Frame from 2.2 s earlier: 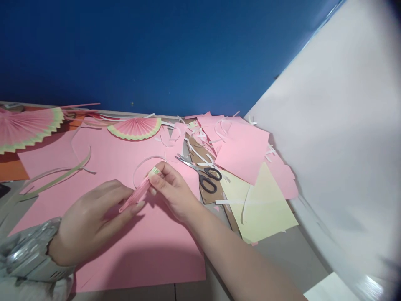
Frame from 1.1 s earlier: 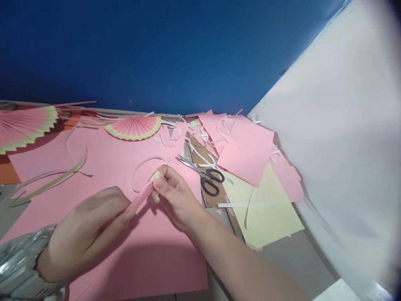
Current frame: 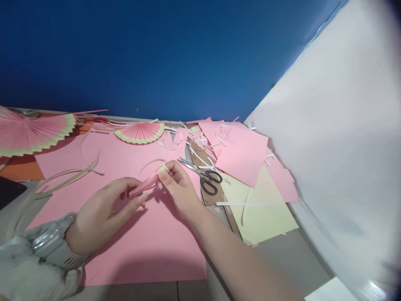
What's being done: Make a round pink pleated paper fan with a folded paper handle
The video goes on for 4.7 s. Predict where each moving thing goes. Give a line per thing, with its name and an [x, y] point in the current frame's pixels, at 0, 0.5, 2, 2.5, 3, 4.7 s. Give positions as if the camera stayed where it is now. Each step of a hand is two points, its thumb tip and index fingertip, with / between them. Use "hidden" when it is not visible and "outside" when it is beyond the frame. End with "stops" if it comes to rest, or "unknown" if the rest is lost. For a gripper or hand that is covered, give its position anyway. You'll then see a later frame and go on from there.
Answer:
pink pleated paper fan piece with yellow edge: [148, 182] [148, 183] [104, 163] [118, 165] hidden [139, 190]
pink pleated paper fan piece with yellow edge: [140, 132] [140, 132] [133, 133] [141, 138] [134, 147] [161, 178]
left hand: [145, 194]/[145, 192] [140, 190]/[143, 193] [113, 161]/[126, 168] [123, 163]/[133, 158] unknown
right hand: [159, 171]/[162, 176] [155, 175]/[159, 181] [142, 118]/[147, 113] [133, 125]/[138, 122] [137, 141]/[140, 139] [169, 170]/[156, 164]

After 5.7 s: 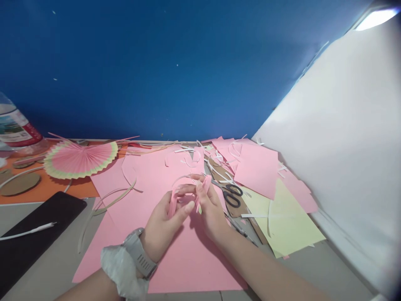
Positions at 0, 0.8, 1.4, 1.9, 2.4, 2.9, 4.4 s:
pink pleated paper fan piece with yellow edge: hidden [176, 208] [176, 210] [178, 213] [188, 223] [181, 198] [159, 188]
pink pleated paper fan piece with yellow edge: [204, 191] [194, 199] [198, 201] [196, 208] [198, 197] [207, 177] [169, 198]
right hand: [198, 182]/[191, 179] [201, 185]/[189, 194] [206, 183]/[192, 194] [200, 187]/[190, 197] [204, 187]/[192, 202] [204, 180]/[195, 191] [186, 203]/[178, 184]

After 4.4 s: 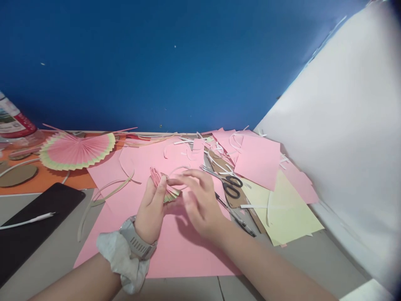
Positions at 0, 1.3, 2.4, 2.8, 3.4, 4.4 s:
pink pleated paper fan piece with yellow edge: [156, 179] [188, 202] [185, 196] [188, 190] [186, 196] [188, 197]
pink pleated paper fan piece with yellow edge: [167, 189] [193, 202] [188, 199] [190, 194] [186, 201] [188, 201]
left hand: [169, 176]/[169, 175] [193, 197]/[197, 211] [195, 203]/[192, 202] [186, 200]/[187, 191] [182, 207]/[183, 194] [184, 207]/[182, 198]
right hand: [183, 193]/[176, 175] [193, 178]/[187, 189] [197, 179]/[193, 186] [201, 184]/[197, 185] [197, 201]/[201, 199] [201, 199]/[200, 195]

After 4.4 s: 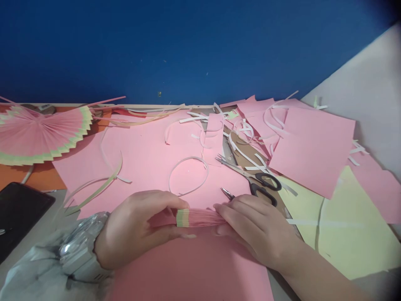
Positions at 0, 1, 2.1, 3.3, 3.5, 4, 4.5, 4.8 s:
pink pleated paper fan piece with yellow edge: [197, 215] [199, 212] [199, 216] [192, 215] [189, 220] [203, 230] [201, 224] [203, 218]
pink pleated paper fan piece with yellow edge: [197, 222] [199, 219] [199, 223] [192, 230] [189, 231] [201, 237] [200, 231] [202, 224]
left hand: [190, 234]/[187, 219] [183, 218]/[182, 208] [180, 219]/[184, 207] [192, 239]/[199, 204] [195, 232]/[203, 209] [195, 227]/[204, 224] [194, 220]/[201, 224] [192, 215]/[200, 223]
right hand: [219, 219]/[217, 211] [224, 225]/[229, 223] [228, 225]/[228, 227] [222, 226]/[224, 237] [219, 226]/[218, 237] [216, 225]/[215, 236] [219, 219]/[222, 236] [217, 217]/[219, 231]

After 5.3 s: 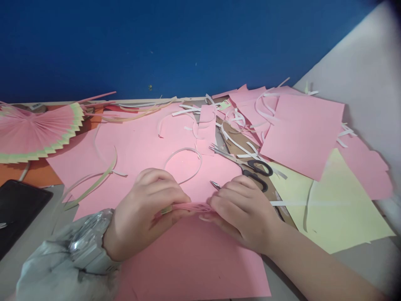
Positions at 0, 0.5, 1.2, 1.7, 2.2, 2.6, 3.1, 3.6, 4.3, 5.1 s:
pink pleated paper fan piece with yellow edge: [190, 206] [192, 209] [190, 206] [192, 198] [195, 192] [186, 197] [184, 212] [173, 212] [144, 220] [122, 215]
pink pleated paper fan piece with yellow edge: [190, 211] [192, 215] [190, 215] [191, 206] [196, 199] [186, 219] [175, 248] [170, 253] [151, 269] [127, 265]
left hand: [189, 207]/[188, 208] [188, 208]/[197, 206] [193, 212]/[196, 201] [187, 207]/[194, 191] [187, 205]/[186, 184] [180, 195]/[184, 185] [173, 188]/[182, 182] [134, 159]/[141, 148] unknown
right hand: [206, 208]/[216, 214] [210, 205]/[209, 217] [204, 209]/[206, 212] [208, 201]/[210, 203] [215, 192]/[213, 195] [202, 199]/[204, 195] [193, 226]/[203, 203] [192, 210]/[185, 198] [174, 218]/[174, 207] [190, 190]/[180, 183]

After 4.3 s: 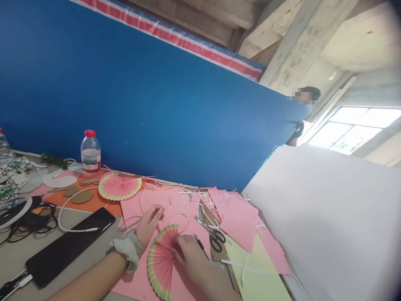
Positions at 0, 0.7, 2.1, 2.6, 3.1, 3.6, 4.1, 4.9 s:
pink pleated paper fan piece with yellow edge: [160, 270] [152, 263] stops
white strip of double-sided tape: hidden hidden [187, 171] [169, 158] [164, 161] [127, 187] [140, 231] [133, 235]
right hand: [174, 249]/[174, 245] [184, 237]/[179, 231] [197, 184]/[194, 175] [187, 177]/[189, 178] [186, 182]/[190, 188] [167, 205]/[165, 209] [174, 248]/[171, 256] [168, 257]/[167, 259]

